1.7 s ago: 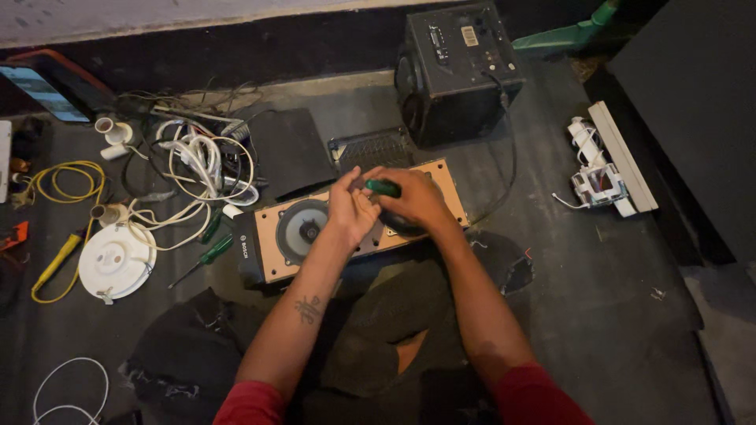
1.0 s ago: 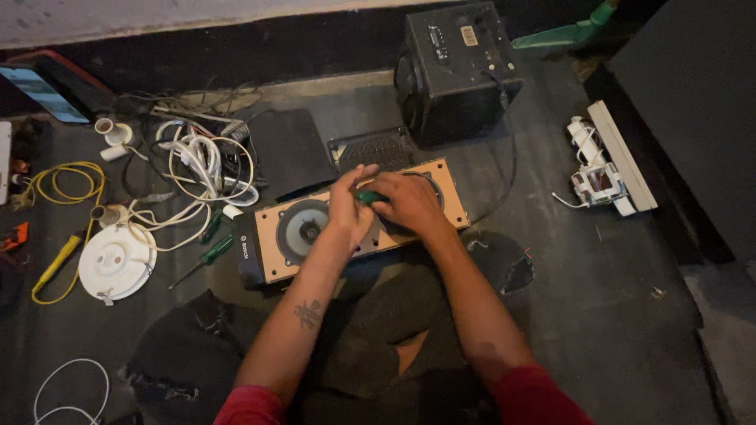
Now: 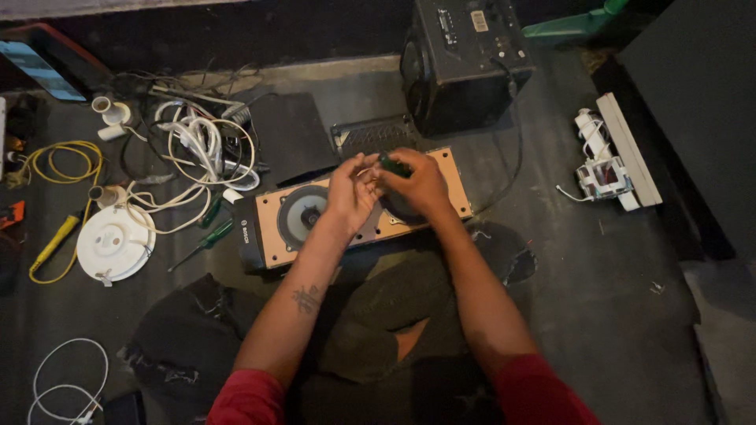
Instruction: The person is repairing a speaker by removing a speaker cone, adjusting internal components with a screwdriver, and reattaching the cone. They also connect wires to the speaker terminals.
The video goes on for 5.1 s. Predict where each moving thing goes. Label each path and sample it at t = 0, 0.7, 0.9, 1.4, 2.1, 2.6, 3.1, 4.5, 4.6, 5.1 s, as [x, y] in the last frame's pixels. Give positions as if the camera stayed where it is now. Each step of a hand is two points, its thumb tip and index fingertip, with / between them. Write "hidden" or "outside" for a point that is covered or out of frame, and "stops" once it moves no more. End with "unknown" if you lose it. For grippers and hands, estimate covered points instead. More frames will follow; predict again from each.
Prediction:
wood-faced twin-cone speaker box: [354, 211] [354, 211] [354, 211] [354, 211] [361, 226] [362, 221] [365, 207] [349, 188] stops
green-handled screwdriver: [396, 168] [380, 180] [373, 184] [371, 187] [366, 198] [351, 187] [359, 171] [391, 191] [389, 191] [385, 196]
left hand: [361, 156]/[378, 158] [339, 180]/[337, 180] [345, 179]/[339, 179] [358, 195]/[351, 182] [366, 242]/[349, 207] [360, 258]/[352, 221] [358, 246]/[358, 218] [375, 201]/[374, 195] stops
right hand: [381, 174]/[385, 162] [374, 190]/[376, 174] [379, 194]/[372, 178] [380, 196]/[369, 177] [376, 206]/[365, 185] [360, 194]/[359, 183] [369, 178]/[368, 168] [392, 201]/[390, 189] [392, 201]/[389, 187] [387, 205]/[387, 192]

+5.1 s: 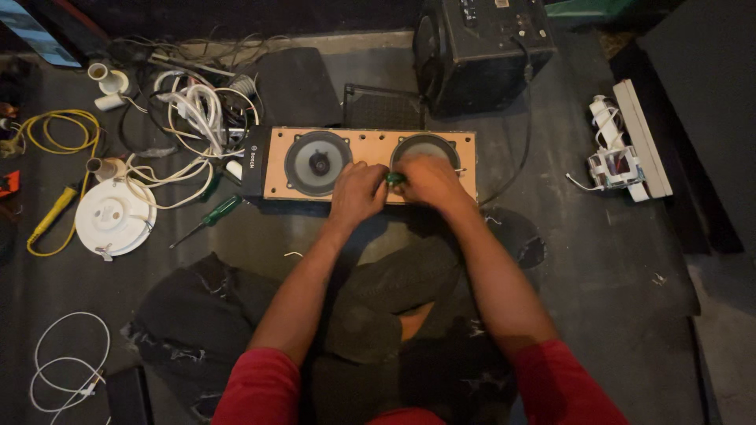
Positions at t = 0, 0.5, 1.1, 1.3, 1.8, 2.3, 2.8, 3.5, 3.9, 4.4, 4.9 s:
green-handled screwdriver: [396, 178] [397, 177] [399, 175] [397, 176] [395, 175] [397, 177] [396, 178] [397, 178] [393, 175] [416, 143] [407, 155]
right hand: [397, 187]/[398, 174] [401, 186]/[403, 176] [402, 184]/[398, 173] [400, 185]/[400, 175] [397, 182]/[396, 172] [397, 187]/[396, 172] [400, 188]/[398, 175] [400, 187]/[398, 180] [397, 189]/[398, 175] [402, 155]/[407, 140] [398, 165]/[403, 149]

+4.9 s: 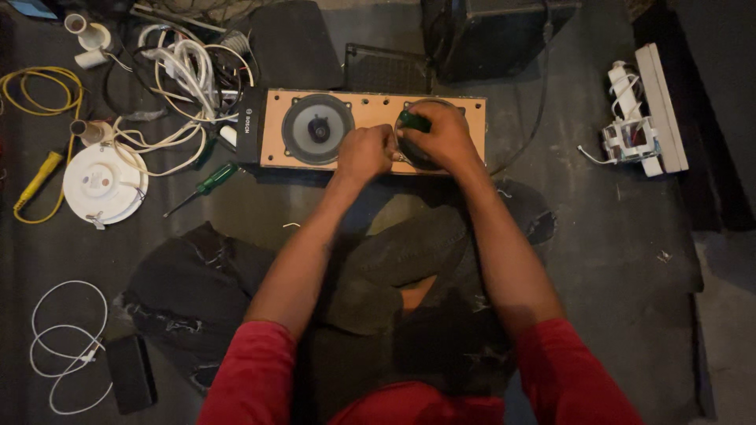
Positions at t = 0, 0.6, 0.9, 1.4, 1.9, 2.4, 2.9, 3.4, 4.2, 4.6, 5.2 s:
green-handled screwdriver: [412, 122] [402, 148] [399, 146] [400, 136] [406, 132] [403, 135] [420, 121] [412, 133] [401, 147] [397, 146] [391, 149]
left hand: [394, 152]/[387, 143] [386, 154]/[380, 140] [379, 151]/[378, 139] [375, 134]/[378, 131] [377, 110]/[394, 120] [387, 110]/[401, 118] [396, 153]/[380, 153] [397, 156]/[380, 156] [385, 152]/[381, 151] [391, 152]/[384, 146] [387, 154]/[383, 145]
right hand: [402, 133]/[408, 115] [407, 163]/[411, 150] [405, 158]/[408, 147] [400, 150]/[404, 142] [399, 144]/[402, 134] [401, 145]/[404, 136] [415, 134]/[414, 116] [409, 147]/[409, 134] [405, 160]/[407, 147] stops

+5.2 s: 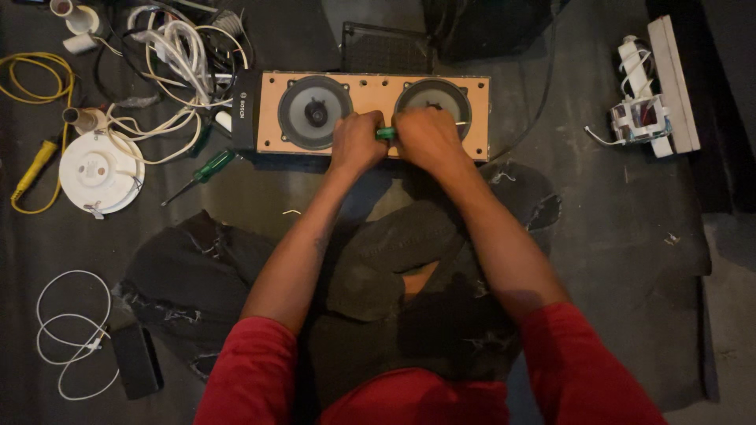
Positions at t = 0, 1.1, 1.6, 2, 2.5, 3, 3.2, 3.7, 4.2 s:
green-handled screwdriver: [387, 133] [393, 135] [412, 130] [433, 80] [422, 87] [419, 89] [417, 97] [412, 118] [411, 120]
left hand: [383, 139]/[379, 130] [389, 144]/[381, 136] [394, 144]/[380, 140] [396, 137]/[384, 136] [398, 138]/[386, 135] [401, 140]/[401, 132] [398, 139]/[399, 133] stops
right hand: [400, 139]/[405, 131] [409, 137]/[408, 130] [401, 139]/[411, 118] [417, 88]/[420, 66] [406, 97]/[406, 71] [404, 101]/[408, 82] [400, 111]/[406, 86] [421, 122]/[397, 97] [416, 122]/[397, 98]

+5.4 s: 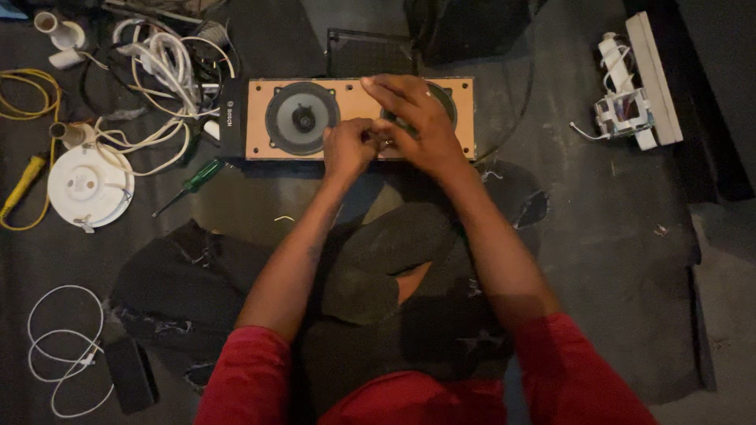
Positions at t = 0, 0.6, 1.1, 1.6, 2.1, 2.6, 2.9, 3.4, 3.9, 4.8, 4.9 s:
right hand: [384, 126]/[370, 89] [378, 131]/[369, 92] [379, 122]/[375, 78] [380, 131]/[371, 82] [373, 128]/[372, 81] [377, 121]/[369, 87] [380, 119]/[375, 73] [381, 127]/[375, 80] [393, 123]/[382, 73] [390, 124]/[372, 77] [386, 126]/[368, 81]

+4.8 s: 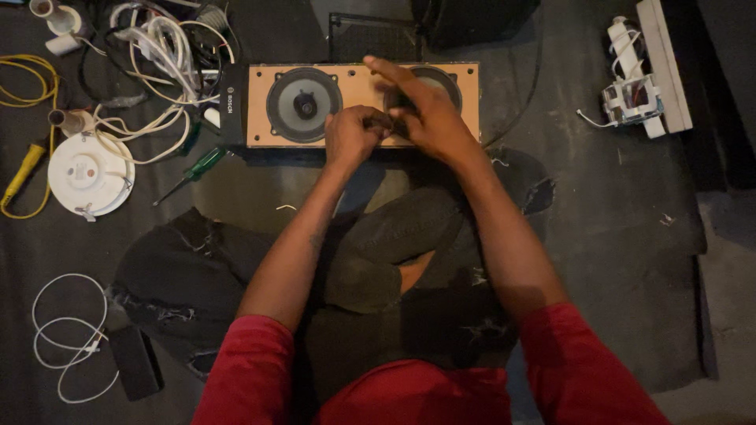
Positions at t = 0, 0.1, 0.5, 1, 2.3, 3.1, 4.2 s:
left hand: [389, 129]/[386, 118] [389, 127]/[387, 116] [389, 127]/[383, 117] [389, 129]/[385, 120] [384, 126]/[384, 118] [384, 126]/[384, 120] [337, 71]/[365, 71]
right hand: [394, 111]/[375, 61] [390, 113]/[371, 66] [388, 107]/[376, 50] [386, 104]/[403, 55] [380, 106]/[377, 42] [397, 110]/[373, 51] [376, 119]/[369, 89]

